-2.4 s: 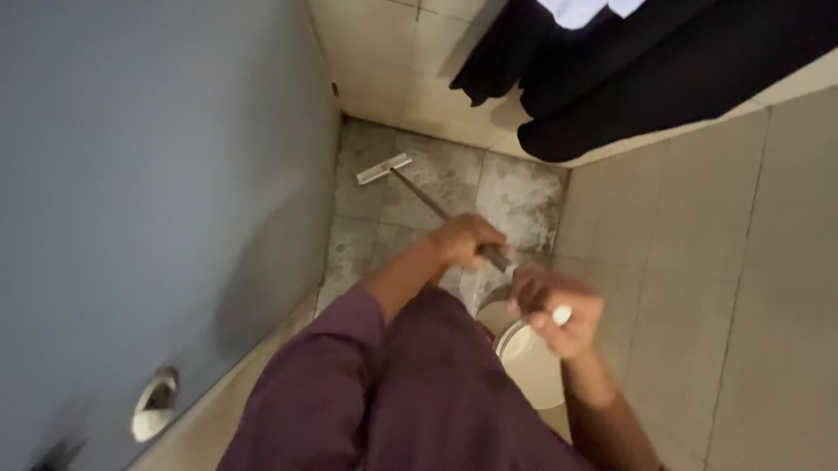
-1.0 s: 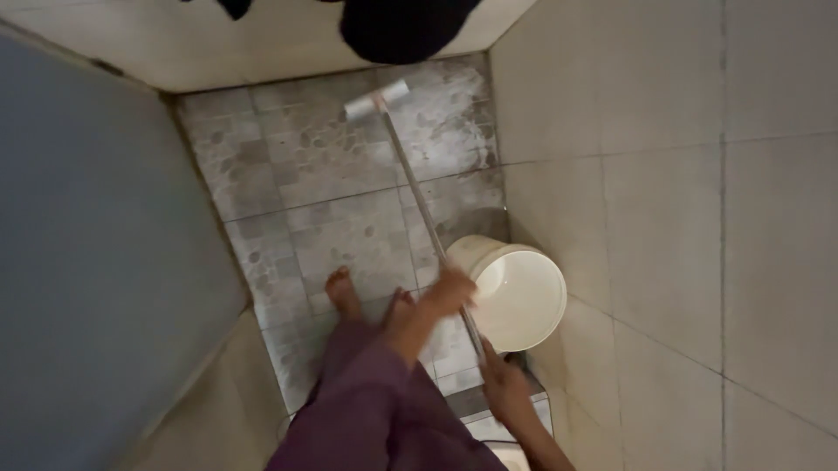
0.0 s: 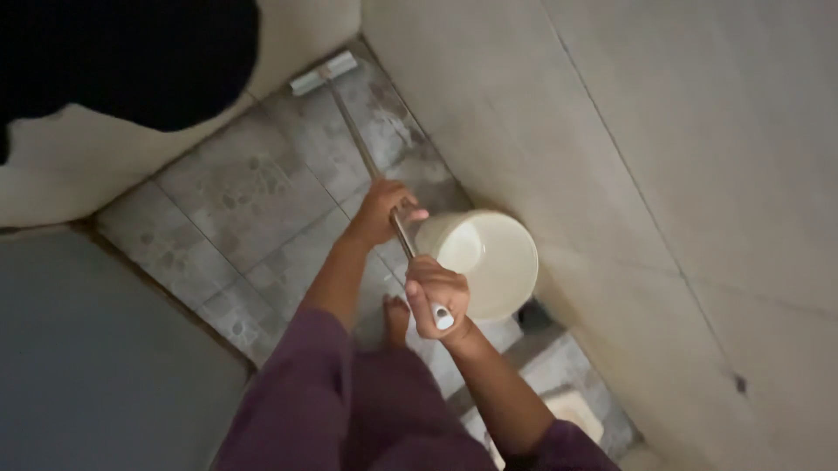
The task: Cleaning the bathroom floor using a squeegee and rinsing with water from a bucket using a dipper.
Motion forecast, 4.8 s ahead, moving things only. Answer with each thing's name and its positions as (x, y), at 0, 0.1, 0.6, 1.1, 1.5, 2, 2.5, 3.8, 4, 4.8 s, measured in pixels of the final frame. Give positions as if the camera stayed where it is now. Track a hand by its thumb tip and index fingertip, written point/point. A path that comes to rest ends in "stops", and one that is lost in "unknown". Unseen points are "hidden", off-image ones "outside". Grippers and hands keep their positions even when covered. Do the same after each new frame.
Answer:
long-handled floor squeegee: (372, 170) (389, 185) (387, 155) (443, 277) (367, 162) (342, 123) (369, 174) (219, 273) (220, 278) (150, 278)
left hand: (427, 218)/(412, 213) (443, 246)/(432, 245) (425, 223)/(407, 227) (447, 359)/(442, 351) (405, 231)/(396, 234) (402, 186)/(391, 188) (421, 212)/(419, 209) (315, 286)/(316, 282) (319, 295)/(314, 287) (264, 297)/(256, 296)
right hand: (417, 287)/(429, 310) (442, 310)/(455, 337) (420, 281)/(417, 306) (446, 419)/(433, 456) (408, 290)/(393, 308) (408, 217)/(395, 252) (437, 266)/(439, 289) (358, 355)/(345, 346) (362, 433)/(366, 429) (215, 397)/(252, 400)

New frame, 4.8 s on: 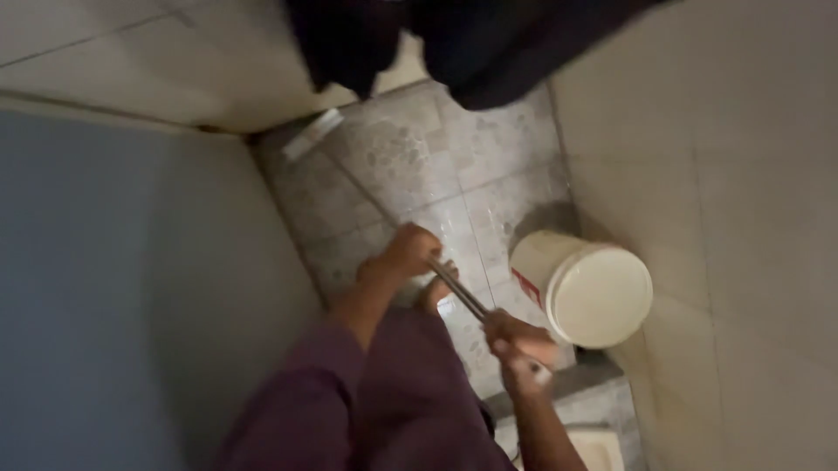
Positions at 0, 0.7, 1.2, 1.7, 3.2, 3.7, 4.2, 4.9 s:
long-handled floor squeegee: (390, 220) (606, 314) (558, 300) (596, 285) (519, 320) (458, 393) (460, 420) (449, 416)
left hand: (437, 262)/(431, 258) (575, 371)/(584, 366) (529, 363)/(535, 357) (524, 320)/(527, 318) (423, 320)/(431, 324) (368, 391)/(375, 386) (395, 419)/(394, 407) (389, 399)/(389, 398)
right hand: (509, 349)/(520, 360) outside (609, 469)/(599, 460) (624, 441)/(619, 438) (500, 470)/outside outside outside outside

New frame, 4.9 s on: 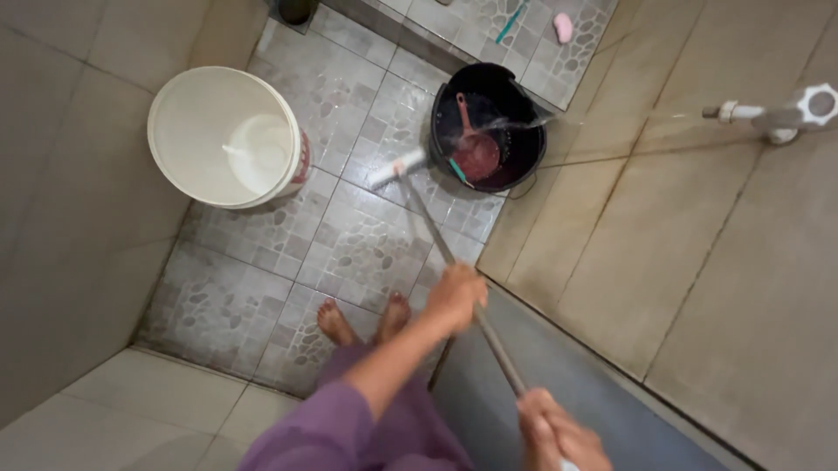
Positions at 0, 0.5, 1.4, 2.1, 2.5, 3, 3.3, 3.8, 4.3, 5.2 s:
long-handled floor squeegee: (448, 258) (386, 132) (313, 57) (246, 28) outside (210, 0) outside (415, 174) (435, 306) (442, 371)
left hand: (479, 297)/(479, 299) (415, 168)/(414, 156) (371, 110)/(368, 106) (323, 77)/(321, 85) (309, 9)/(309, 13) (300, 48)/(297, 59) (354, 59)/(352, 60) (436, 238)/(428, 238) (429, 348)/(432, 347) (417, 398)/(420, 400)
right hand: (543, 420)/(550, 449) (459, 236)/(458, 262) (419, 105)/(446, 133) (310, 44)/(367, 55) outside outside (363, 41)/(397, 71) (429, 323)/(440, 342) outside outside

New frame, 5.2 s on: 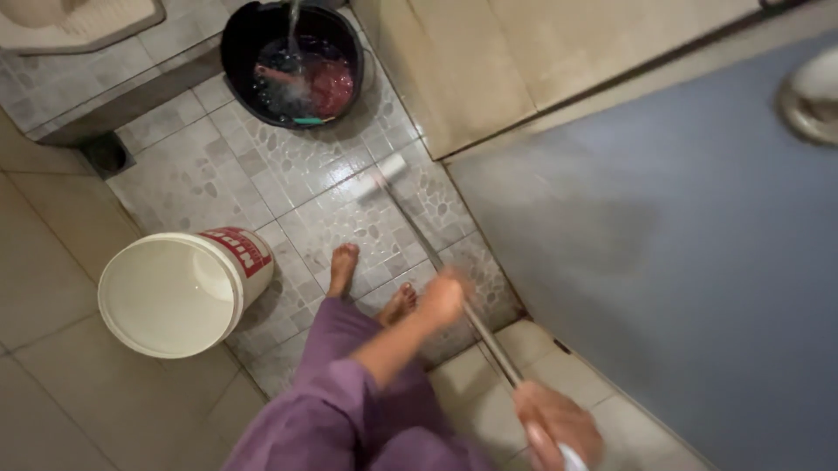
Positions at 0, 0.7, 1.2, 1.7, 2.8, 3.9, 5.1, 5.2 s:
long-handled floor squeegee: (439, 266) (493, 382) (444, 302) (447, 325) (509, 409) (372, 363) (113, 146) (115, 128)
left hand: (464, 296)/(467, 295) (510, 428)/(504, 419) (442, 342)/(442, 337) (438, 360)/(437, 353) (488, 432)/(486, 428) (402, 384)/(403, 379) (214, 183)/(212, 185) (216, 172)/(214, 172)
right hand: (528, 419)/(528, 418) outside outside outside outside outside (104, 272)/(130, 278) (109, 245)/(133, 251)

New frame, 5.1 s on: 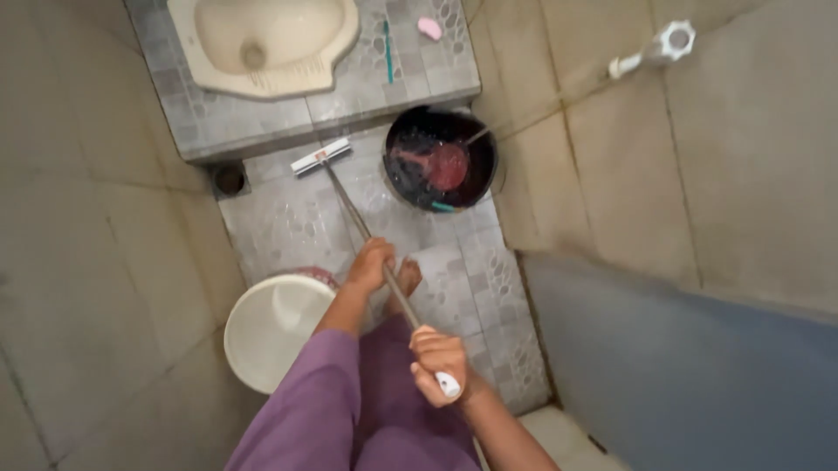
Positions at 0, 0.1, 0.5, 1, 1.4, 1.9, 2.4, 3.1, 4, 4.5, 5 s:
long-handled floor squeegee: (365, 234) (368, 219) (461, 146) (486, 26) outside outside outside outside (435, 27) (411, 36) (273, 102)
teal toothbrush: (389, 51) (389, 51) (389, 51) (389, 51) outside outside stops
pink soap bar: (429, 27) (429, 27) (429, 27) (429, 27) outside (456, 8) stops
left hand: (392, 260)/(389, 260) (394, 250)/(392, 250) (494, 186)/(491, 184) (520, 77)/(515, 80) (526, 51)/(525, 37) (515, 21)/(510, 18) outside outside (486, 96)/(475, 104) (468, 92)/(459, 101) (357, 115)/(358, 126)
right hand: (416, 365)/(437, 374) (422, 343)/(442, 353) (648, 255)/(676, 272) (722, 67)/(718, 111) outside/(680, 5) outside outside outside (575, 47)/(607, 91) (496, 109)/(541, 128) (433, 98)/(486, 107)

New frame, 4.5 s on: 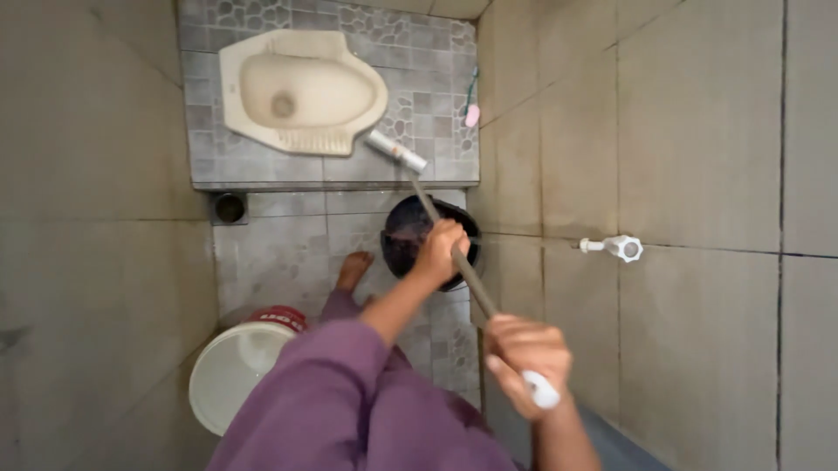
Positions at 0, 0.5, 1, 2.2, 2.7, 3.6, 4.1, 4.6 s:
long-handled floor squeegee: (435, 217) (315, 251) (335, 218) outside (189, 59) (158, 11) outside (355, 30)
left hand: (468, 240)/(459, 244) (375, 244)/(373, 253) (392, 214)/(386, 230) (260, 34)/(255, 51) (273, 83)/(271, 89) (254, 43)/(258, 60) (284, 10)/(272, 23) (399, 99)/(402, 97)
right hand: (489, 356)/(517, 373) (449, 353)/(483, 351) (432, 365)/(477, 356) (233, 11)/(267, 49) outside/(355, 34) outside outside (445, 72)/(430, 102)

